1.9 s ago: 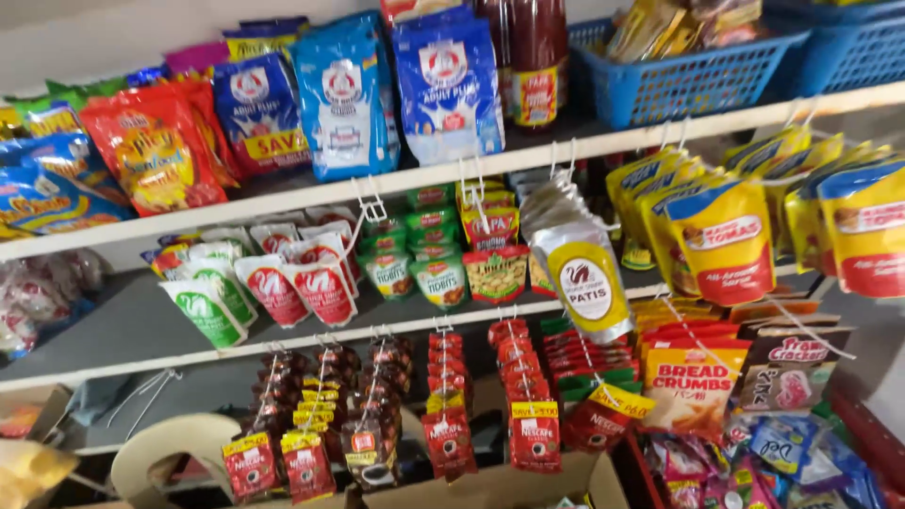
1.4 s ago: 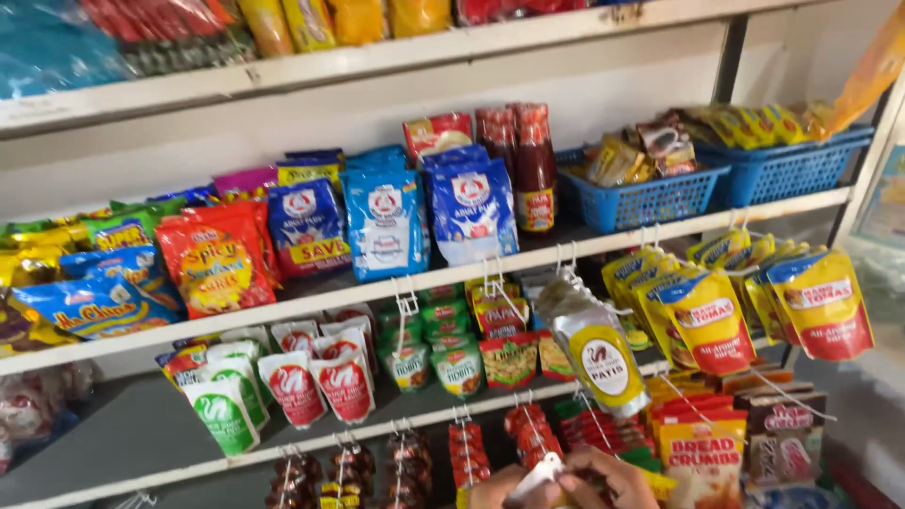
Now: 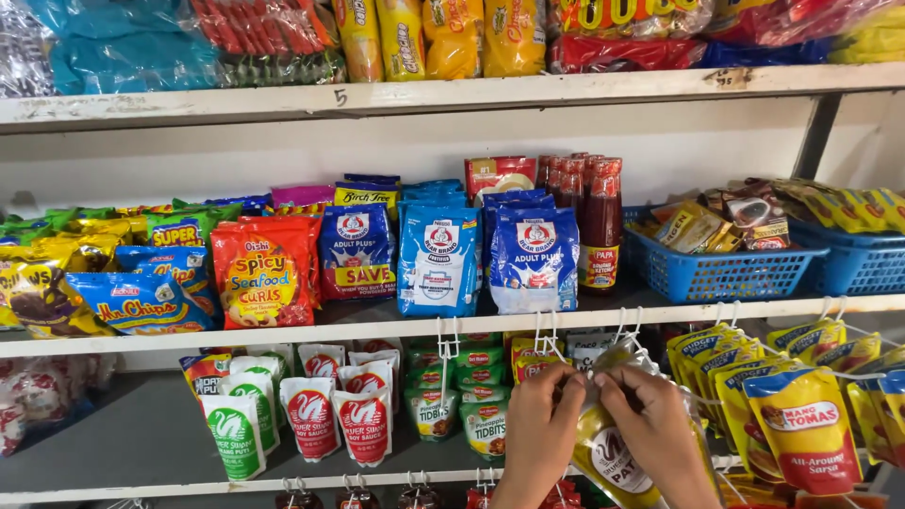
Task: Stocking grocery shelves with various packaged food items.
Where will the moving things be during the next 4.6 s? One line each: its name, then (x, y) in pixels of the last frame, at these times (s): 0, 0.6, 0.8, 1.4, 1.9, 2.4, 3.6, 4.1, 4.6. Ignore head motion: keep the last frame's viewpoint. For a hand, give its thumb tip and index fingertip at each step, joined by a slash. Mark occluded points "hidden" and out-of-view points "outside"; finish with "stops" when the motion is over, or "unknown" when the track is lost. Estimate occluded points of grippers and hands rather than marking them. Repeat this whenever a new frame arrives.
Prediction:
silver and yellow Patis pouch: (611, 450) (572, 421) (559, 402) (547, 388) (533, 383) stops
left hand: (581, 378)/(581, 385) (567, 360)/(559, 361) (556, 347)/(550, 346) (536, 353)/(525, 353) (522, 435)/(512, 419) outside outside outside outside
right hand: (603, 383)/(610, 392) (586, 392)/(575, 364) (562, 387)/(556, 349) (551, 395)/(566, 358) (556, 448)/(579, 411) outside outside outside outside

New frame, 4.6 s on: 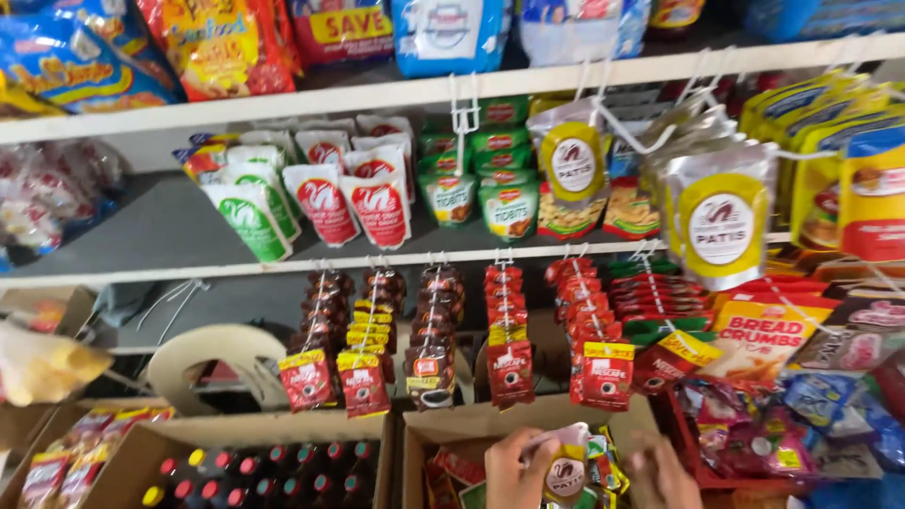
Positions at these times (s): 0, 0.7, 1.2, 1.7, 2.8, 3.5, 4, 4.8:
silver and yellow Patis pouch: (563, 472) (665, 310) (673, 239) (675, 235) (593, 186) (572, 158) (562, 170) (562, 170)
left hand: (551, 441)/(548, 440) (664, 220)/(650, 240) (653, 134)/(636, 171) (630, 140)/(639, 164) (589, 110)/(589, 107) (559, 178)/(558, 173) (508, 311)/(512, 311) outside
right hand: (637, 477)/(625, 459) (691, 227)/(682, 237) (684, 132)/(671, 153) (667, 133)/(662, 146) (612, 124)/(607, 116) (594, 166)/(596, 171) (613, 323)/(613, 316) outside

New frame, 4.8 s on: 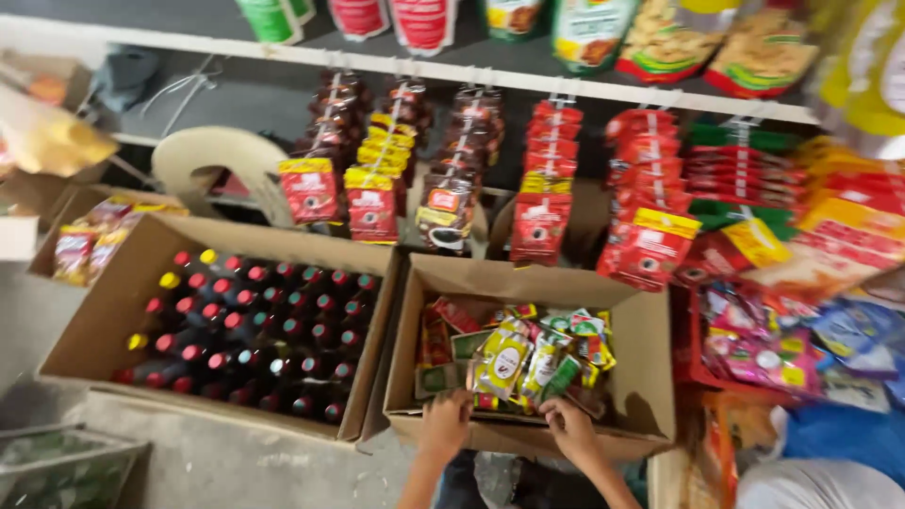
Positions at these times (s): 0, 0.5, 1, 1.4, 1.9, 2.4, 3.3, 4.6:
silver and yellow Patis pouch: (543, 365) (535, 371) (528, 375) (526, 400) (577, 370) (597, 344) (800, 117) outside
left hand: (465, 406)/(469, 396) (448, 428)/(451, 408) (481, 406)/(481, 393) (524, 406)/(526, 377) (571, 388)/(583, 332) (608, 306)/(607, 288) outside outside
right hand: (548, 411)/(544, 405) (546, 371)/(548, 345) (529, 370)/(524, 354) (527, 399)/(538, 388) (595, 371)/(595, 355) (636, 321)/(642, 300) (900, 6)/(851, 34) outside

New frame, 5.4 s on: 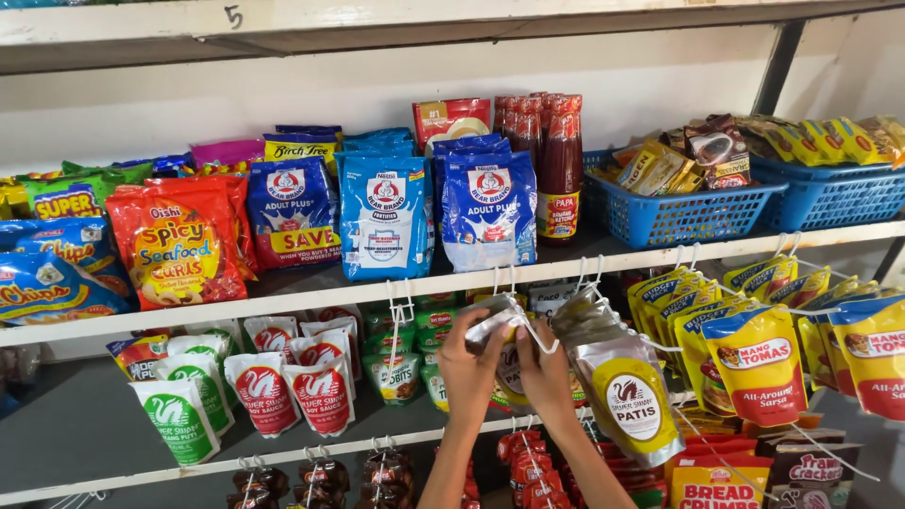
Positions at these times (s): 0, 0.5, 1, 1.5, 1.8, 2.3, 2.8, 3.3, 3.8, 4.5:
left hand: (506, 328)/(493, 319) (514, 409)/(510, 394) outside outside outside outside outside outside outside (576, 425)/(568, 432)
right hand: (521, 332)/(519, 334) (536, 402)/(538, 392) outside outside outside outside outside outside outside (598, 435)/(597, 458)

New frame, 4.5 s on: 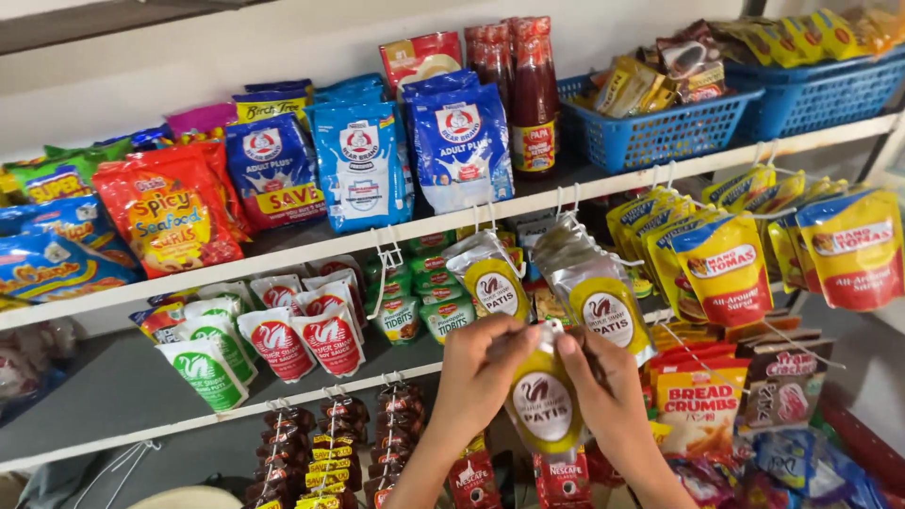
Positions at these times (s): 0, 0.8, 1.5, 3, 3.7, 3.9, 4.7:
silver and yellow Patis pouch: (543, 399) (541, 331) (507, 306) (498, 291) stops
left hand: (535, 335)/(530, 343) (516, 267)/(514, 283) (504, 259)/(501, 259) (487, 379)/(492, 379) outside outside outside
right hand: (561, 344)/(561, 364) (534, 267)/(534, 291) (518, 269)/(518, 264) (544, 375)/(555, 356) outside outside outside

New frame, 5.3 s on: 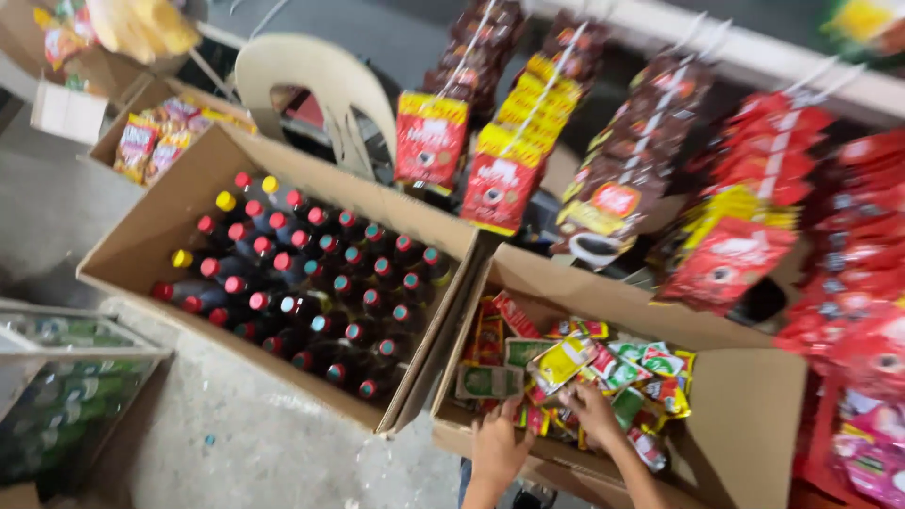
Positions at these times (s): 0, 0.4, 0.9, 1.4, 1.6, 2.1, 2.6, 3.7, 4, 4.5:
silver and yellow Patis pouch: (568, 399) (618, 456) (838, 504) outside hidden hidden hidden outside outside outside
left hand: (530, 429)/(519, 399) (625, 465)/(612, 438) (904, 508)/(830, 486) unknown
right hand: (558, 396)/(565, 400) (621, 444)/(625, 440) (840, 439)/(832, 425) outside unknown

